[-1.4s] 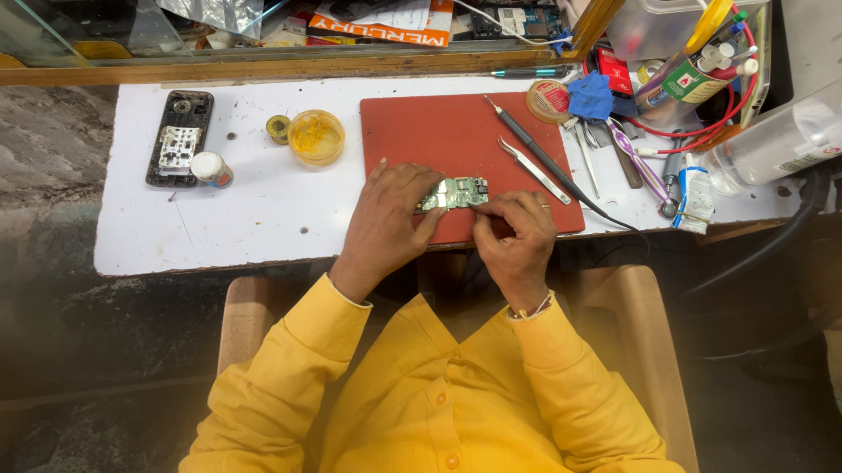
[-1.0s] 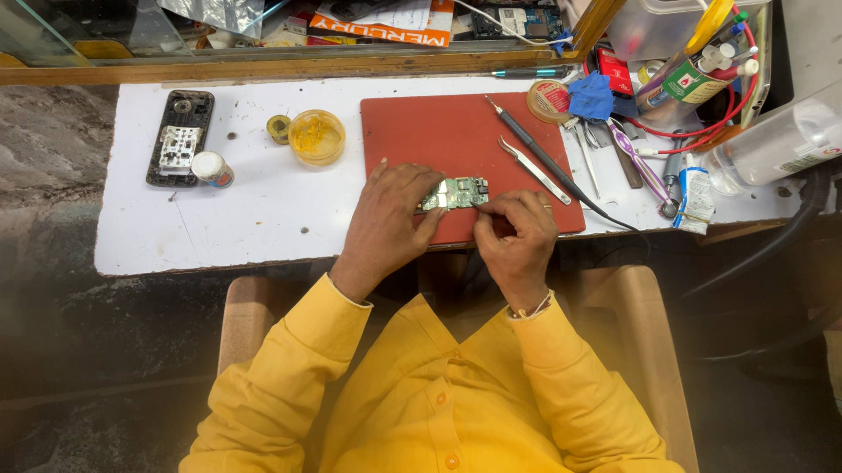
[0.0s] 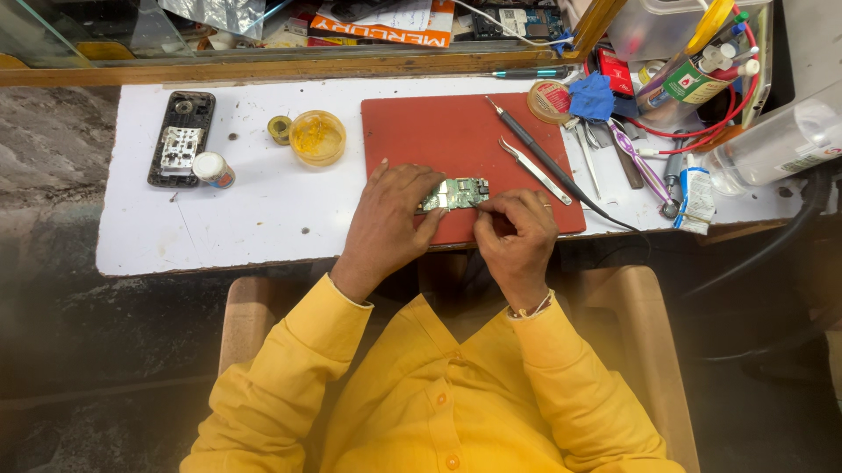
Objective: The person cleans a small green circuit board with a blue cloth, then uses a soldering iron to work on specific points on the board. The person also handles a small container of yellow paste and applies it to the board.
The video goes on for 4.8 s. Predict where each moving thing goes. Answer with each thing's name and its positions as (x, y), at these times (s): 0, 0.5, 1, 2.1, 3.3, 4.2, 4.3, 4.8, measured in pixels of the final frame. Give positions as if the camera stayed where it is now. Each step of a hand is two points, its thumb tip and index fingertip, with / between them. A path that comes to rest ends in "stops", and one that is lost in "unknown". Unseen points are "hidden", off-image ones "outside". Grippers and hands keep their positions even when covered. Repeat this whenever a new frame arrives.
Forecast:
small green circuit board: (445, 194) (444, 195) (443, 196) (444, 195) (444, 196) (421, 207) stops
tiny thin metal blade: (474, 205) (469, 201) (472, 201) (472, 206) (470, 204) (489, 206) stops
left hand: (441, 211)/(442, 177) (442, 212)/(441, 179) (441, 211)/(441, 178) (441, 211)/(441, 178) (442, 212)/(442, 178) (370, 162)/(291, 102) (361, 164)/(285, 104) (342, 161)/(286, 104)
right hand: (488, 211)/(485, 207) (485, 209)/(482, 206) (486, 209)/(483, 205) (485, 213)/(484, 208) (483, 211)/(482, 208) (498, 210)/(500, 207) stops

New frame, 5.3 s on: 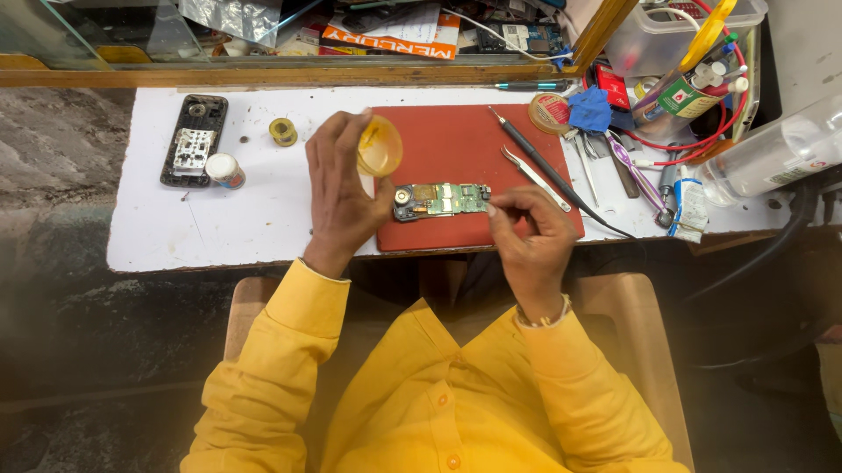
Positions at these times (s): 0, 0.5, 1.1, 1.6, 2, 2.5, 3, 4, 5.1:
small green circuit board: (441, 200) (441, 200) (441, 200) (441, 200) (441, 200) (441, 200) (441, 200) (458, 196) (461, 196)
round container of yellow paste: (376, 146) (396, 162) (399, 164) (400, 165) (392, 157) (310, 153) (305, 157) stops
tiny thin metal blade: (484, 201) (428, 159) (425, 164) (426, 163) (433, 169) (496, 198) (484, 212) stops
left hand: (377, 175)/(361, 112) (387, 188)/(410, 135) (388, 189)/(414, 135) (388, 187)/(416, 137) (388, 181)/(396, 125) (339, 168)/(282, 116) (432, 203)/(430, 177) (444, 217)/(442, 202) (444, 218)/(440, 202)
right hand: (492, 207)/(494, 202) (438, 165)/(438, 163) (433, 168)/(434, 165) (433, 168)/(435, 165) (445, 173)/(444, 167) (504, 205)/(506, 201) (495, 214)/(494, 208) stops

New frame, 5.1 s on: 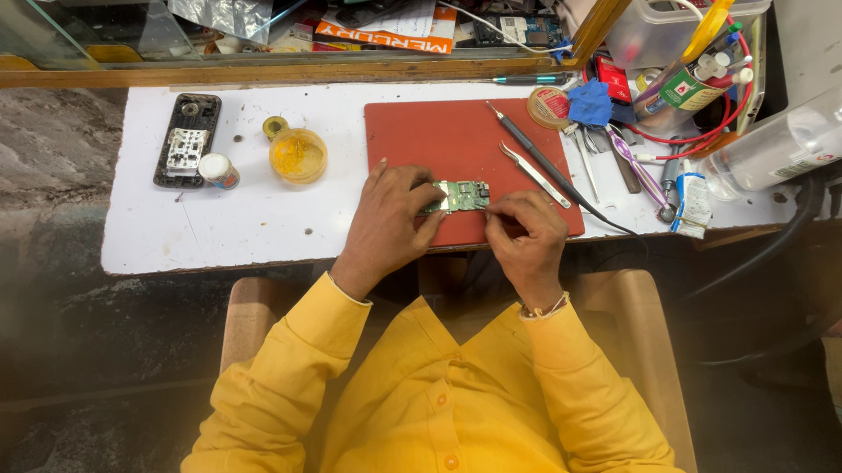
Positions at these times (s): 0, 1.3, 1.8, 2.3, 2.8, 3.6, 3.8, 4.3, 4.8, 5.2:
black soldering iron: (531, 148) (531, 148) (531, 148) (531, 148) (531, 148) (531, 148) (531, 148) (531, 148) (532, 151) (541, 226)
tiny thin metal blade: (482, 209) (473, 204) (471, 206) (474, 209) (476, 206) (475, 207) (486, 201) (469, 131) stops
left hand: (441, 216)/(437, 199) (441, 216)/(437, 199) (441, 215)/(437, 199) (440, 216)/(437, 200) (441, 216)/(437, 199) (441, 216)/(437, 200) (441, 215)/(437, 199) (439, 215)/(437, 197) (450, 216)/(449, 209) (554, 252)/(552, 230)
right hand: (494, 212)/(493, 207) (487, 210)/(485, 205) (486, 212)/(483, 207) (487, 213)/(484, 208) (488, 209)/(484, 205) (490, 209)/(486, 205) (497, 202)/(494, 197) (486, 127)/(494, 120) (548, 167)/(557, 165) (572, 253)/(578, 242)

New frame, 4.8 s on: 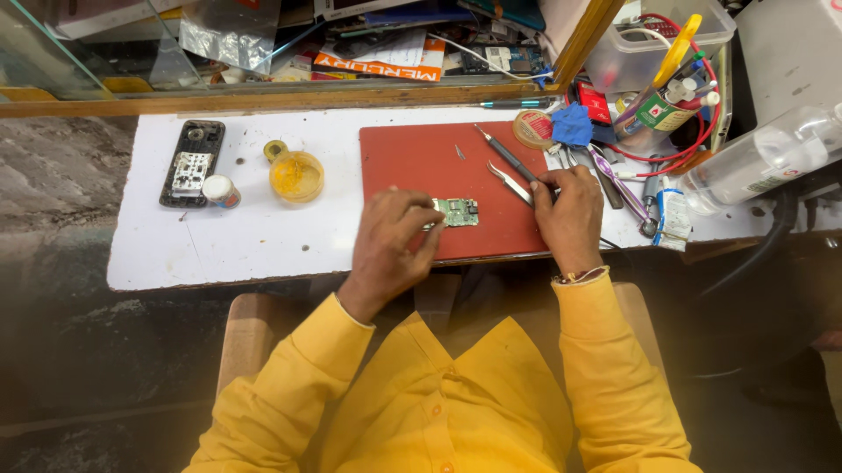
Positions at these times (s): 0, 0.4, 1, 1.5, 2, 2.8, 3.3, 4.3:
black soldering iron: (518, 166) (525, 234) (543, 253) (591, 238) (581, 246) (533, 259) (529, 264) (527, 263)
left hand: (441, 227)/(440, 220) (539, 259)/(538, 239) (559, 285)/(565, 318) (479, 267)/(467, 253) (425, 228)/(415, 188) (423, 225)/(423, 188) stops
right hand: (535, 181)/(543, 179) (556, 260)/(562, 250) (522, 321)/(564, 289) (650, 254)/(595, 231) (625, 248)/(586, 239) (514, 251)/(519, 242) (504, 250)/(509, 242) (502, 248)/(506, 240)

